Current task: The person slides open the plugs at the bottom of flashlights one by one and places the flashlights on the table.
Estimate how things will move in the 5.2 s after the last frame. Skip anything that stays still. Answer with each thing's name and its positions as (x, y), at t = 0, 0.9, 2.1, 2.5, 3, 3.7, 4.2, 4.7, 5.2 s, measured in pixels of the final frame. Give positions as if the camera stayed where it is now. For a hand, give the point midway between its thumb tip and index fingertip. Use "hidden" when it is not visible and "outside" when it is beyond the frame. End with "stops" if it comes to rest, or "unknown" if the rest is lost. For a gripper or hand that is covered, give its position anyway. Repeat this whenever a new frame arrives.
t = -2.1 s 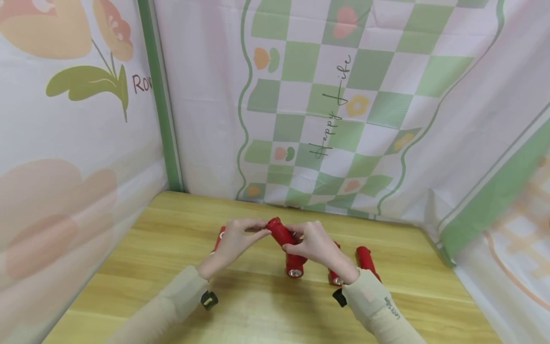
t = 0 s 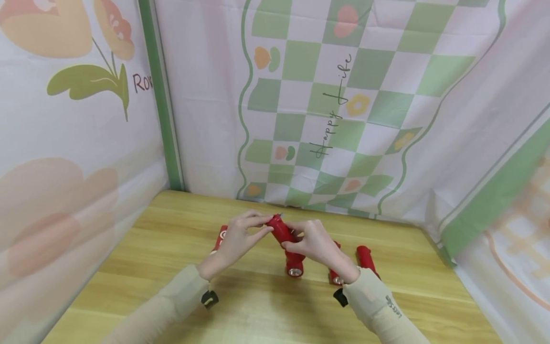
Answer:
red flashlight: (285, 237) (281, 238) (273, 242) (270, 243) (266, 243) (264, 244) (261, 247) stops
left hand: (284, 224) (282, 222) (278, 221) (278, 221) (276, 221) (274, 223) (272, 226) (271, 227) unknown
right hand: (292, 237) (289, 239) (282, 239) (278, 241) (276, 240) (274, 242) (272, 245) stops

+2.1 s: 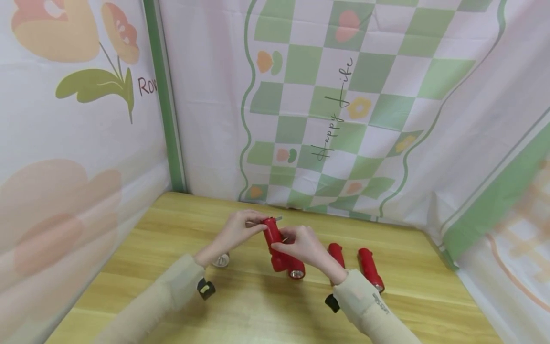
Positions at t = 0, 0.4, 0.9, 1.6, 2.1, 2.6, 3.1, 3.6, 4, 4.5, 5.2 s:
red flashlight: (275, 244) (272, 244) (268, 244) (266, 246) (263, 248) (261, 249) (260, 250) (261, 251) stops
right hand: (283, 241) (279, 242) (278, 242) (275, 243) (274, 246) (273, 248) (272, 248) (273, 249) stops

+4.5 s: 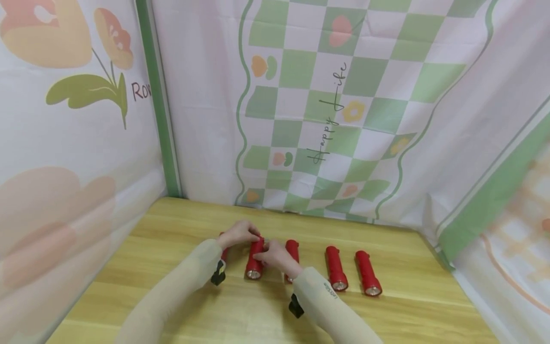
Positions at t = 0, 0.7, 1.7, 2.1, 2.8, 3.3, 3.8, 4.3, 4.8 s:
left hand: (270, 239) (273, 240) (284, 229) (293, 232) (303, 238) (305, 242) (303, 246) stops
right hand: (268, 258) (272, 256) (289, 244) (298, 244) (309, 244) (312, 249) (307, 257) stops

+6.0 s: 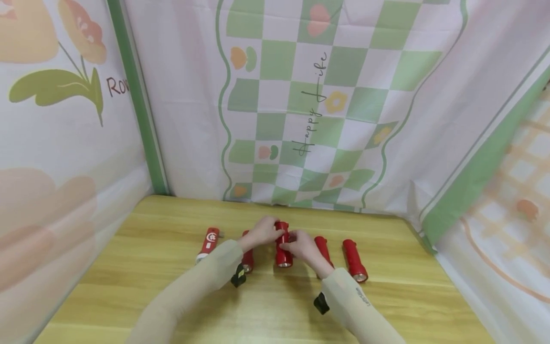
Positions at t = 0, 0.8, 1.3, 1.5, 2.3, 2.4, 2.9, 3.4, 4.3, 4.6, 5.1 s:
red flashlight: (284, 245) (284, 237) (285, 234) (284, 233) (285, 232) (285, 231) (285, 235) (285, 238) stops
left hand: (293, 230) (294, 218) (294, 214) (293, 213) (292, 213) (293, 213) (292, 216) (293, 222) (290, 226) stops
right hand: (294, 241) (295, 235) (295, 230) (295, 229) (295, 226) (296, 226) (296, 230) (296, 233) stops

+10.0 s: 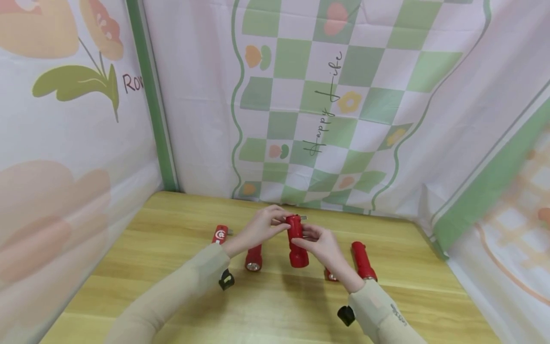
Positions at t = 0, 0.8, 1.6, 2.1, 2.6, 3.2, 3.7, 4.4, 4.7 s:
red flashlight: (297, 241) (298, 240) (296, 241) (295, 244) (295, 248) (294, 251) stops
left hand: (303, 221) (306, 219) (305, 222) (304, 227) (304, 231) (303, 234) (303, 235) stops
right hand: (308, 232) (309, 231) (309, 234) (307, 238) (307, 242) (306, 245) stops

